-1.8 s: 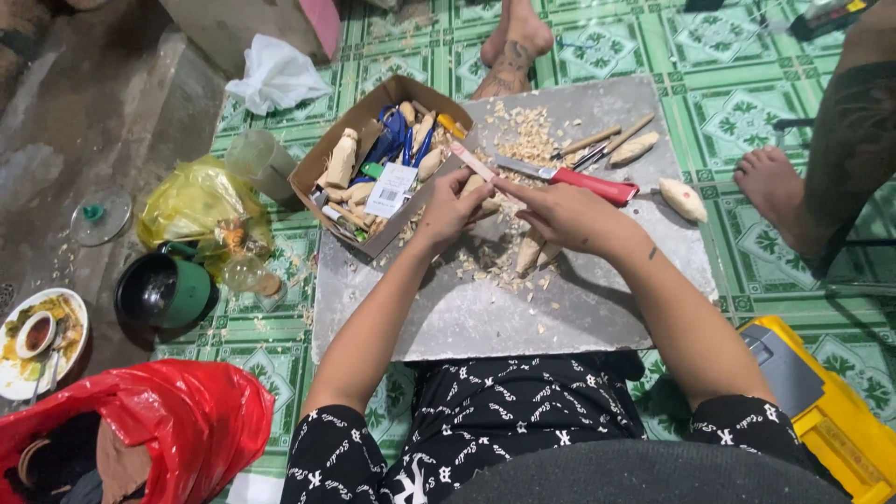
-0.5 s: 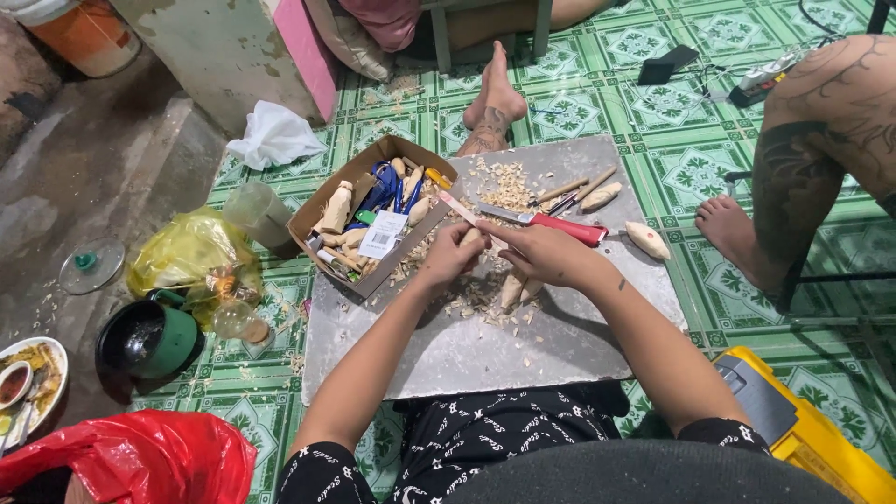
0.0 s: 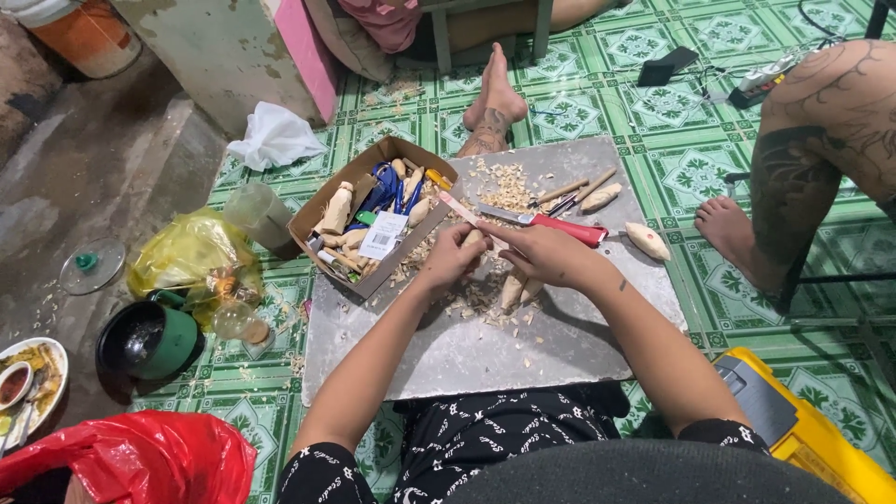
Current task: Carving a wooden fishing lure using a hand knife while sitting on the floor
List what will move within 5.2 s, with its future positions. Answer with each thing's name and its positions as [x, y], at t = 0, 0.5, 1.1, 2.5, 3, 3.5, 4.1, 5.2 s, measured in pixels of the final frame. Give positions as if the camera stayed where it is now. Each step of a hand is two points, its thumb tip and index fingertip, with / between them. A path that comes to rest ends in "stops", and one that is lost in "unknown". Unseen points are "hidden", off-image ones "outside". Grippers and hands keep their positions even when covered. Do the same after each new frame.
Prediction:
left hand: [489, 243]/[488, 239] [485, 239]/[484, 239] [475, 234]/[475, 216] [477, 232]/[472, 220] [484, 238]/[480, 226] [485, 237]/[482, 222] [490, 241]/[483, 228] [480, 236]/[476, 223]

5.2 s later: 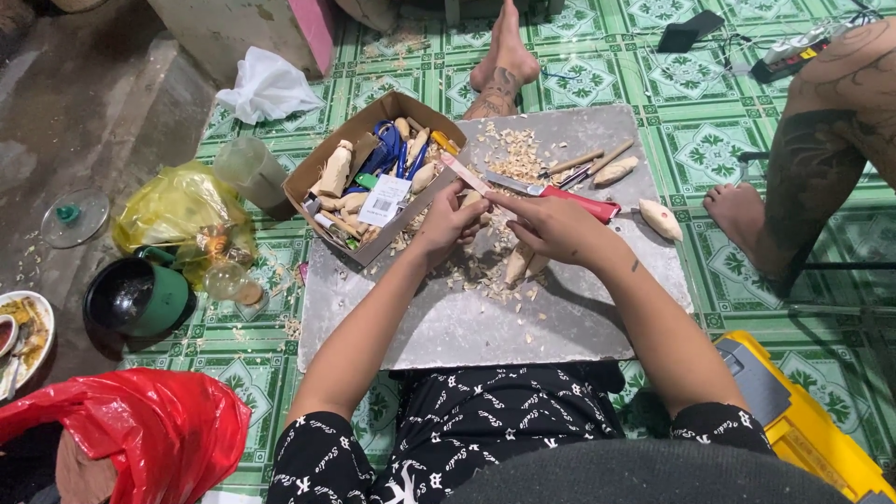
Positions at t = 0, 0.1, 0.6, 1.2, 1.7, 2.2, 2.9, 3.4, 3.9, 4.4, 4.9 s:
right hand: [513, 230]/[487, 198] [513, 229]/[487, 200] [515, 226]/[487, 197] [516, 228]/[487, 198] [516, 228]/[486, 199] [515, 227]/[488, 200] [514, 230]/[489, 199] [516, 228]/[489, 197] [526, 216]/[497, 181] [528, 207]/[496, 187] [521, 210]/[499, 192]

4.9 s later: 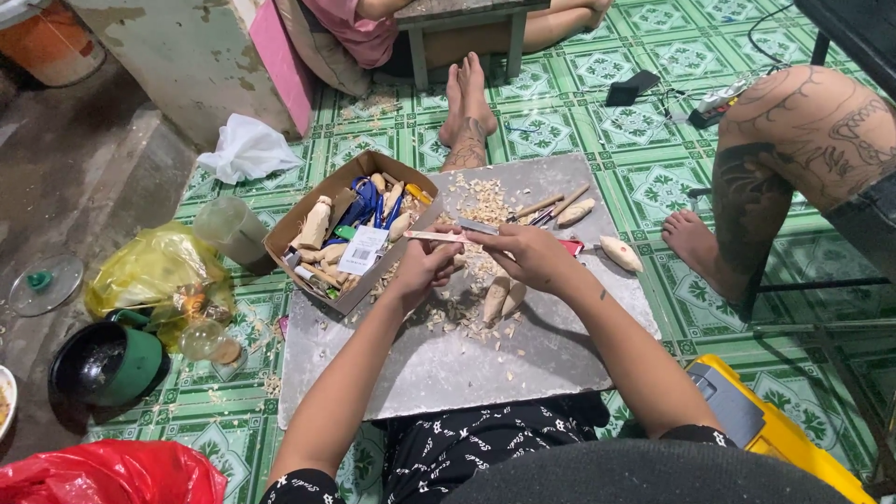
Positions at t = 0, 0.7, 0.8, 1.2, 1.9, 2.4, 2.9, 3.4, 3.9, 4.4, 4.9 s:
left hand: [461, 247]/[459, 232] [463, 247]/[460, 235] [453, 245]/[449, 233] [461, 246]/[457, 237] [450, 241]/[448, 229] [447, 238]/[442, 227] [452, 239]/[447, 229] [453, 240]/[446, 229] [461, 246]/[456, 238] stops

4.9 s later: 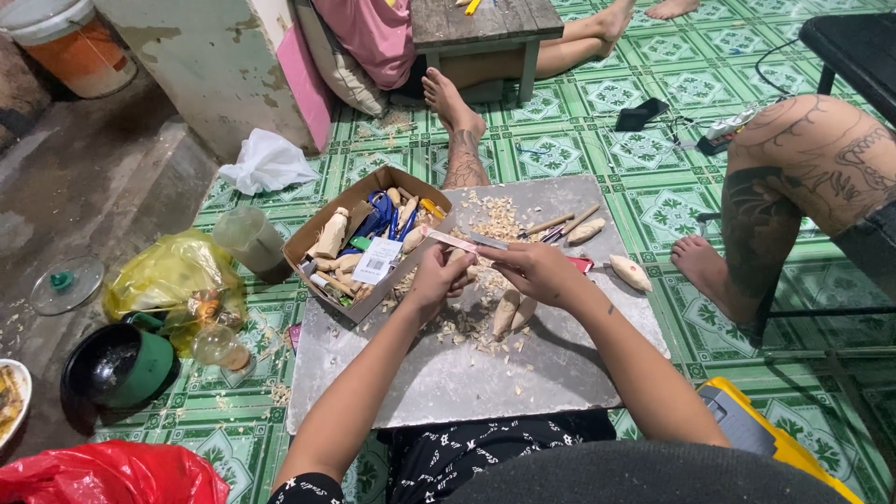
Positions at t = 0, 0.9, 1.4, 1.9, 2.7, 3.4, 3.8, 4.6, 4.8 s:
left hand: [472, 258]/[468, 249] [471, 257]/[468, 247] [468, 255]/[465, 244] [470, 257]/[466, 246] [470, 255]/[463, 239] [462, 250]/[448, 239] [474, 257]/[464, 246] [463, 253]/[452, 244] [475, 260]/[468, 255]

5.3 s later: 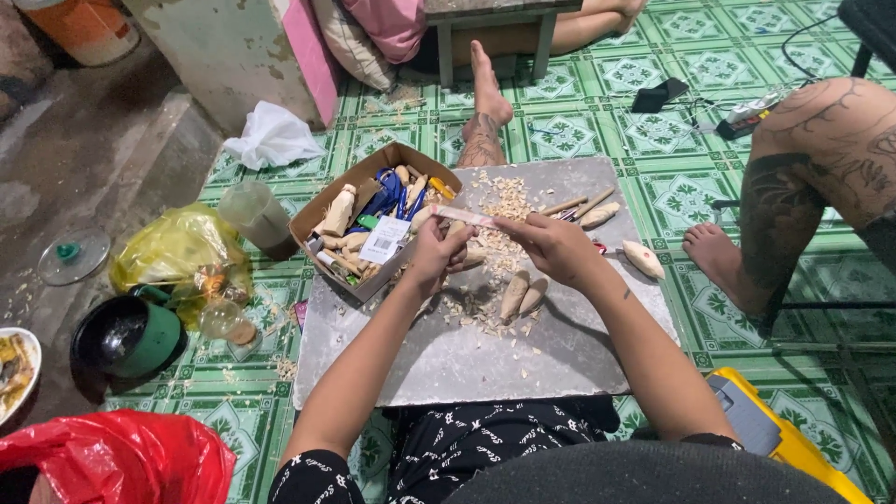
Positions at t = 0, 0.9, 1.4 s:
flat pinkish sanding stick: [479, 220] [495, 209] [483, 220]
right hand: [517, 238]/[493, 222] [527, 220]/[511, 210] [520, 231]/[503, 222]

